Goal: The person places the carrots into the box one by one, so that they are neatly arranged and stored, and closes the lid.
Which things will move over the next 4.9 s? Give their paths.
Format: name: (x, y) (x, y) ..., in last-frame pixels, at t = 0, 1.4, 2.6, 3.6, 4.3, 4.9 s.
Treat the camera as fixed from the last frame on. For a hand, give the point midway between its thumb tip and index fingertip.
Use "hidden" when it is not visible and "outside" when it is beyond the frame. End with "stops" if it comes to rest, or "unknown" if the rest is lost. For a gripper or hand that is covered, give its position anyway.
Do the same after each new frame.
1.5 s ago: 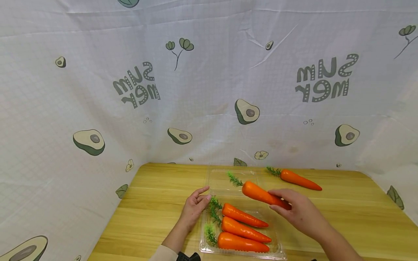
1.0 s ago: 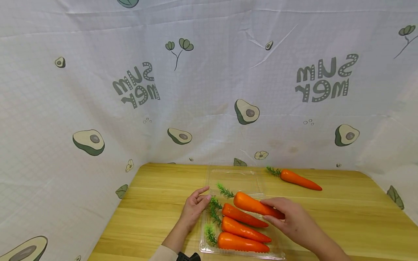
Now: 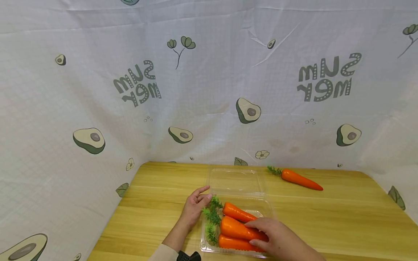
orange toy carrot: (300, 180) (300, 180) (297, 179) (297, 179) (295, 177) (290, 178)
right hand: (254, 240) (274, 208) (302, 181) (315, 185) (312, 184) (306, 187)

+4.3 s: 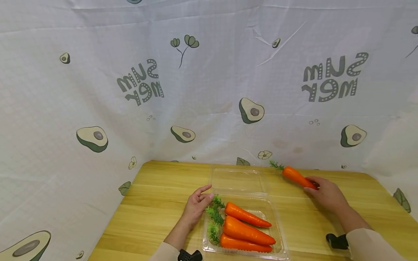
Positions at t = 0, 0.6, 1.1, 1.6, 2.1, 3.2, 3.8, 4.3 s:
orange toy carrot: (298, 178) (294, 179) (286, 182) (280, 185) (272, 188) (258, 198) (251, 209) (247, 215)
right hand: (315, 185) (309, 188) (303, 191) (297, 193) (288, 196) (274, 207) (266, 217) (261, 223)

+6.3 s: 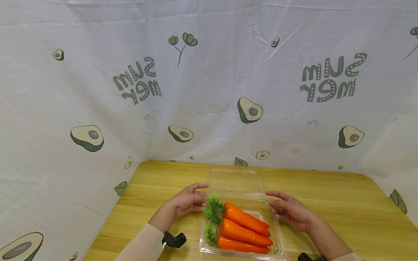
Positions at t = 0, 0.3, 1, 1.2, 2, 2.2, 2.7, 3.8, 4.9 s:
orange toy carrot: (243, 233) (243, 233) (243, 230) (243, 226) (242, 215) stops
orange toy carrot: (245, 219) (245, 219) (246, 216) (245, 213) (243, 203) stops
clear plastic clamshell box: (240, 222) (240, 221) (241, 217) (241, 213) (240, 202) (239, 203) (240, 203) (242, 206) (240, 209)
left hand: (216, 193) (216, 193) (216, 190) (217, 187) (217, 179) (217, 180) (216, 181) (216, 183) (212, 223)
right hand: (277, 199) (277, 199) (278, 197) (277, 194) (275, 184) (275, 185) (276, 185) (283, 193) (284, 230)

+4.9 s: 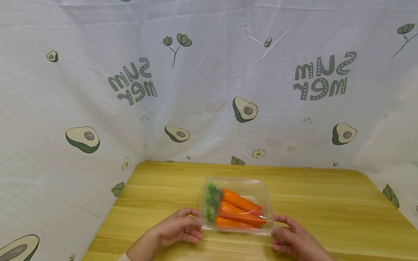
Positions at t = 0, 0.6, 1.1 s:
orange toy carrot: (239, 214) (239, 203) (238, 200)
orange toy carrot: (240, 202) (239, 192) (238, 189)
clear plastic clamshell box: (236, 207) (236, 197) (235, 193)
left hand: (209, 221) (211, 211) (211, 208)
right hand: (280, 226) (277, 215) (277, 211)

